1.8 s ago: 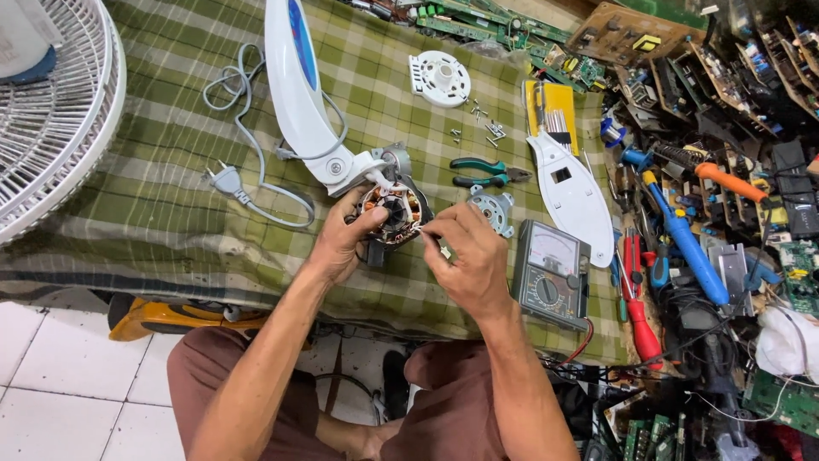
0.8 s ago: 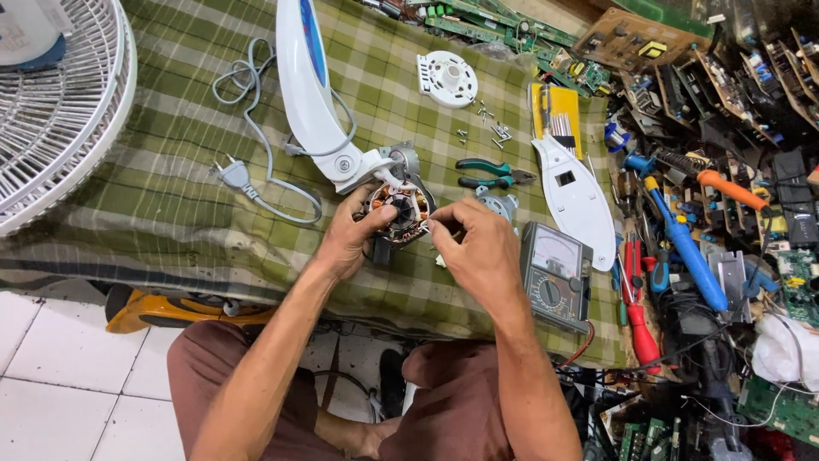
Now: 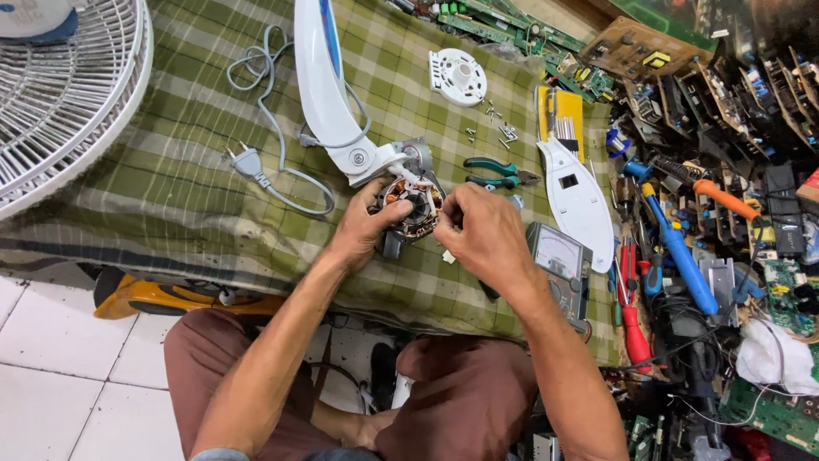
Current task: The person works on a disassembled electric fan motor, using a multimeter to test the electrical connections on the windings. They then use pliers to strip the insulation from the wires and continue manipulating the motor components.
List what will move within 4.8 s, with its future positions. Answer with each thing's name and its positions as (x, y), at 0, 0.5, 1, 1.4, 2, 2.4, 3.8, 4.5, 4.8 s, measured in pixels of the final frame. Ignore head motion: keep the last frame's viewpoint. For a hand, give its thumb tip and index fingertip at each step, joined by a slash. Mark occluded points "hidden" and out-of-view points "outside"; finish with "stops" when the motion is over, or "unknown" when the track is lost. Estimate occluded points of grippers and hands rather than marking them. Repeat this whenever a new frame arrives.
left hand: (410, 205)/(404, 179) (402, 205)/(397, 179) (415, 201)/(410, 178) (412, 202)/(408, 177) (414, 204)/(408, 177) (399, 218)/(399, 193) (414, 275)/(413, 274) (417, 263)/(426, 258) (415, 262)/(425, 260)
right hand: (445, 214)/(449, 221) (474, 206)/(466, 204) (455, 246)/(456, 247) (474, 213)/(469, 209) (458, 222)/(456, 201) (439, 239)/(444, 196) (466, 235)/(470, 220) (453, 255)/(450, 252) (496, 232)/(496, 228)

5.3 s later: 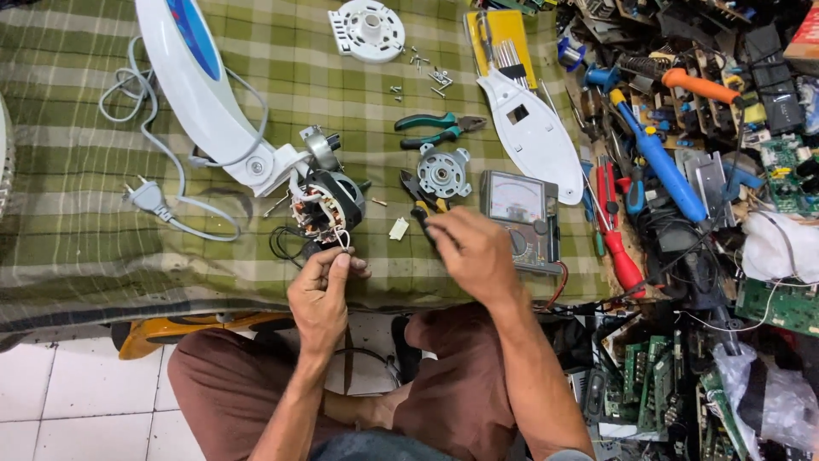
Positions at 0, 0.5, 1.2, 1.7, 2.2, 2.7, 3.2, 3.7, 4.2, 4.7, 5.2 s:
fan motor with copper windings on white arm: (326, 205) (327, 206) (328, 207) (320, 212) (317, 216) (319, 215) (318, 217) (318, 217) (316, 219) (317, 213) (318, 211)
red utility knife: (605, 187) (605, 187) (605, 187) (604, 186) (595, 190) (408, 234) (407, 264) (409, 272) (393, 256) (376, 251) (374, 251)
left hand: (341, 257)/(350, 249) (341, 256)/(348, 247) (343, 255)/(351, 249) (339, 257)/(349, 248) (340, 259)/(348, 249) (335, 260)/(348, 256) (419, 278)/(439, 277) (403, 283)/(424, 307) (345, 262)/(352, 244) (345, 256)/(346, 242) (345, 255)/(346, 242)
right hand: (433, 229)/(425, 224) (400, 259)/(402, 246) (540, 203)/(528, 193) (607, 203)/(612, 205) (596, 224)/(602, 200) (434, 265)/(441, 252) (428, 278)/(422, 261) (428, 277)/(421, 265) (387, 269)/(377, 238) (373, 258)/(360, 232) (373, 259)/(359, 235)

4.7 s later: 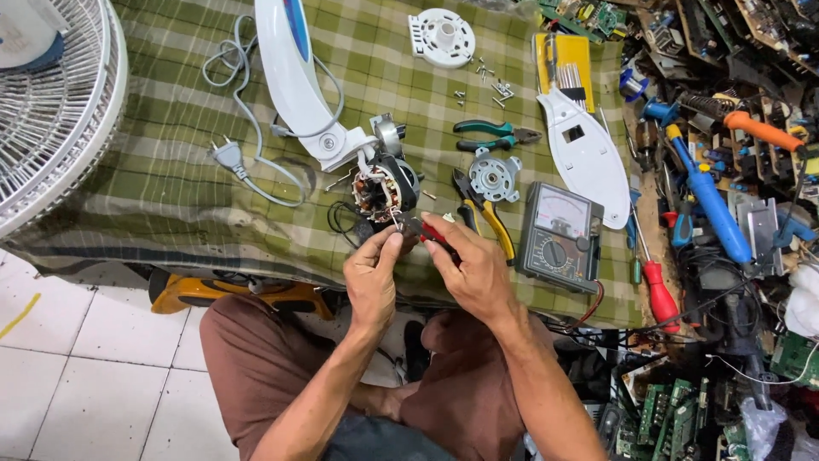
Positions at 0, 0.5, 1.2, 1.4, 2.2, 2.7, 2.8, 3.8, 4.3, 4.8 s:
red utility knife: (431, 234) (428, 233) (426, 234) (428, 238) (430, 237) (430, 232) (429, 233) (407, 223) (409, 227) (418, 224)

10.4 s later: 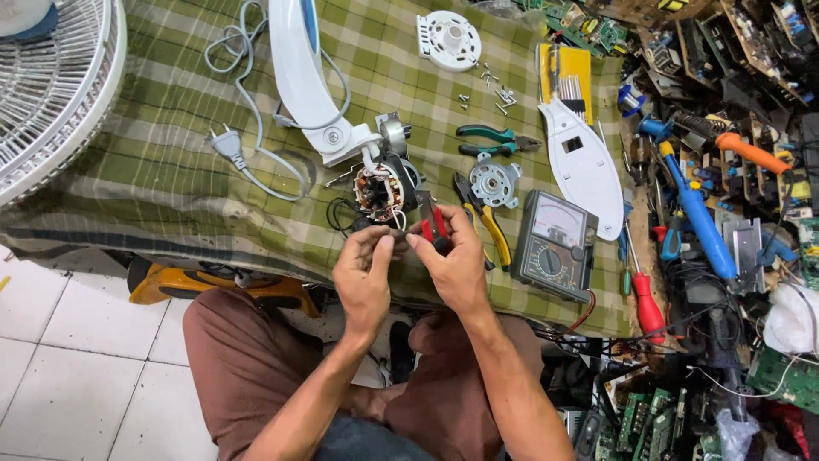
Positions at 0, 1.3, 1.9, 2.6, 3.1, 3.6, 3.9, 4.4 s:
red utility knife: (434, 225) (428, 234) (419, 235) (421, 231) (431, 230) (428, 226) (429, 224) (459, 220)
right hand: (413, 236)/(425, 211) (417, 234)/(417, 223) (407, 242)/(411, 228) (410, 236)/(415, 223) (403, 232)/(418, 225) (411, 225)/(417, 215) (411, 221)/(421, 214) (433, 221)/(450, 203)

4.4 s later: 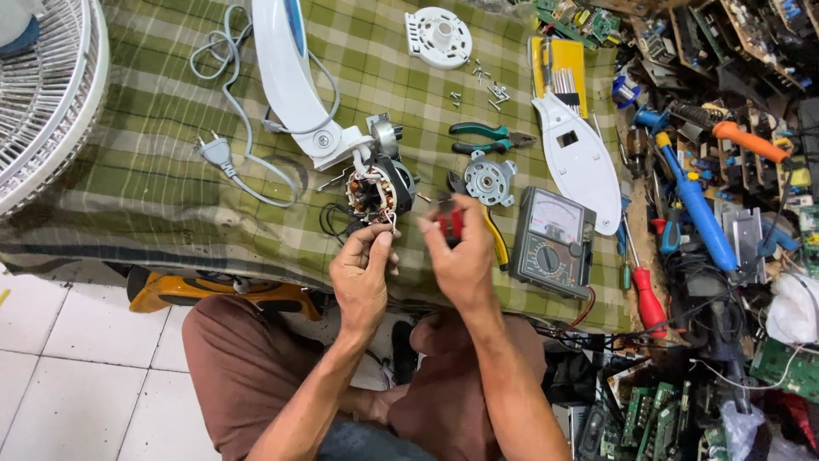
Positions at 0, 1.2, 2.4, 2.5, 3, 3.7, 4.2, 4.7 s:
yellow and black cutting pliers: (484, 220) (475, 214) (426, 247) (426, 247) (427, 249) (460, 243) (446, 237) (408, 223)
right hand: (426, 223)/(443, 205) (472, 242)/(485, 249) (440, 275)/(444, 248) (441, 270)/(442, 251) (452, 273)/(444, 262) (441, 256)/(444, 256) (417, 250)/(419, 243) (394, 233)/(394, 225)

